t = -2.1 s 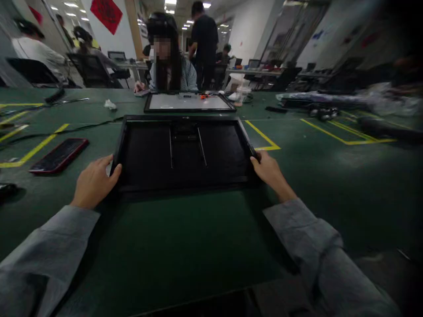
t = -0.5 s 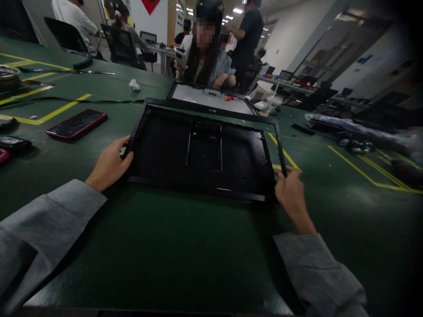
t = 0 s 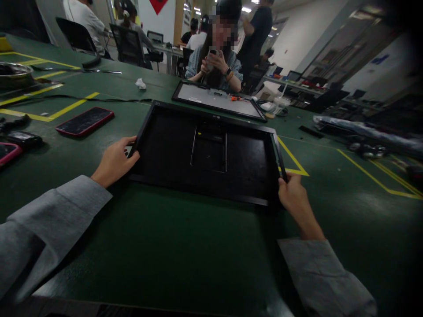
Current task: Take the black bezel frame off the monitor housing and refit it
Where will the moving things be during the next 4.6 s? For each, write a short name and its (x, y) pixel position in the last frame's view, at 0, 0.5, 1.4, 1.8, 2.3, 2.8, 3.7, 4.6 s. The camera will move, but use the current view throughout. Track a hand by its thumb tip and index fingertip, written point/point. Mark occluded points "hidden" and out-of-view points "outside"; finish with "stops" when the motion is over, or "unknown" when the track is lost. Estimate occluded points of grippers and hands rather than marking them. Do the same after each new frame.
black bezel frame: (208, 155) (207, 154) (257, 164) (265, 158) (318, 160) (295, 160) (203, 155) (198, 139)
black monitor housing: (207, 158) (207, 157) (257, 165) (265, 159) (318, 163) (294, 161) (202, 157) (197, 141)
left hand: (138, 153)/(138, 138) (138, 154)/(134, 140) (187, 181)/(196, 174) (175, 178)/(183, 173) (171, 176)/(179, 174) (171, 173)/(179, 166) (136, 137)/(135, 129) (135, 146)/(132, 131)
right hand: (280, 179)/(283, 174) (280, 179)/(282, 173) (214, 185)/(215, 163) (224, 178)/(224, 154) (264, 162)/(270, 145) (243, 168)/(247, 149) (262, 176)/(276, 161) (262, 169)/(264, 161)

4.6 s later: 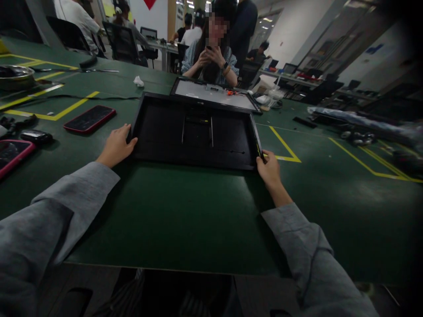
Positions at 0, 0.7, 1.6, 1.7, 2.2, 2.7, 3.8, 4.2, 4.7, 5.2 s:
black bezel frame: (196, 131) (199, 74) (197, 128) (197, 128) (196, 129) (206, 130) (269, 146) (285, 143) (297, 140) (262, 140)
black monitor housing: (196, 133) (196, 131) (196, 131) (196, 131) (196, 131) (206, 132) (267, 147) (283, 144) (297, 142) (262, 142)
left hand: (138, 139)/(133, 126) (110, 111)/(83, 81) (140, 134)/(138, 126) (139, 133)/(137, 126) (135, 135)/(130, 127) (145, 137)/(143, 130) (165, 138)/(170, 136) (162, 137)/(169, 134) (164, 138)/(170, 136) (166, 139)/(171, 137)
right hand: (256, 157)/(259, 150) (281, 148)/(311, 129) (258, 155)/(262, 144) (258, 156)/(261, 145) (255, 157)/(259, 145) (262, 155)/(267, 145) (204, 156)/(207, 141) (242, 158)/(242, 144) (255, 156)/(254, 145) (212, 157)/(211, 145)

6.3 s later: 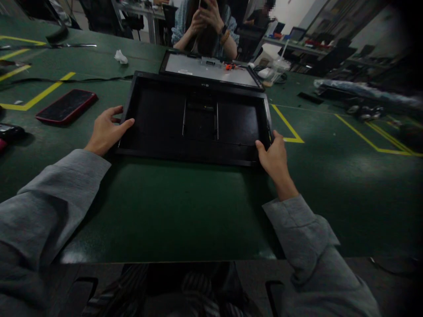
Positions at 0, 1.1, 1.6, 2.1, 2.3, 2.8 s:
black bezel frame: (197, 119) (198, 118) (196, 121) (234, 125) (253, 130) (261, 125)
black monitor housing: (197, 122) (197, 121) (196, 122) (234, 127) (252, 131) (261, 126)
left hand: (134, 121)/(123, 109) (128, 117)/(123, 110) (130, 119)/(124, 114) (167, 131)/(171, 128) (182, 143)/(189, 137) (159, 141)/(168, 133)
right hand: (258, 143)/(274, 130) (273, 144)/(276, 130) (264, 147)/(272, 133) (241, 137)/(239, 123) (191, 160)/(187, 142) (223, 156)/(216, 137)

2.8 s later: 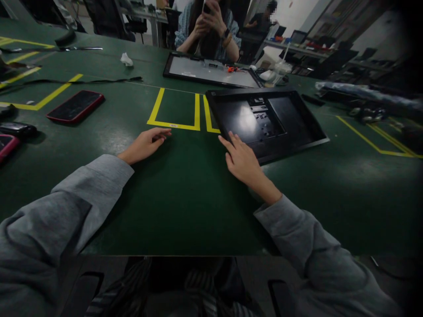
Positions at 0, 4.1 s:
black bezel frame: (264, 126) (203, 118)
black monitor housing: (264, 127) (203, 120)
left hand: (165, 140)/(173, 132) (139, 118)/(135, 108)
right hand: (227, 156)/(219, 137) (270, 143)/(274, 133)

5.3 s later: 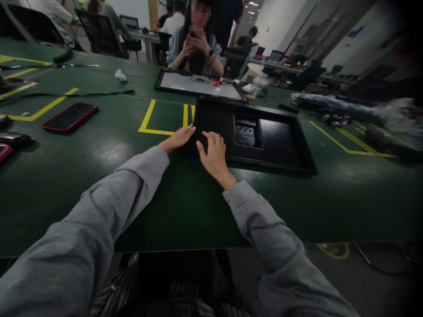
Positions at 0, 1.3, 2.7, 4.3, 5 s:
black bezel frame: (252, 135) (259, 127) (183, 100) (185, 124) (253, 129)
black monitor housing: (252, 136) (258, 128) (183, 127) (184, 126) (253, 130)
left hand: (194, 128)/(197, 130) (133, 132)/(135, 129) (114, 121)/(105, 105) unknown
right hand: (200, 142)/(203, 132) (218, 141)/(220, 126) (257, 139)/(267, 123) (248, 150)/(249, 139) (204, 139)/(211, 127)

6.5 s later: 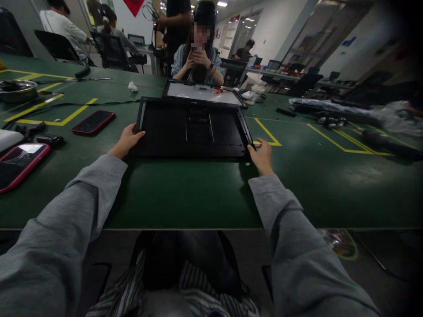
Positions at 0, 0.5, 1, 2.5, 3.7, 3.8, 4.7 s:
black bezel frame: (192, 129) (193, 128) (198, 122) (196, 128) stops

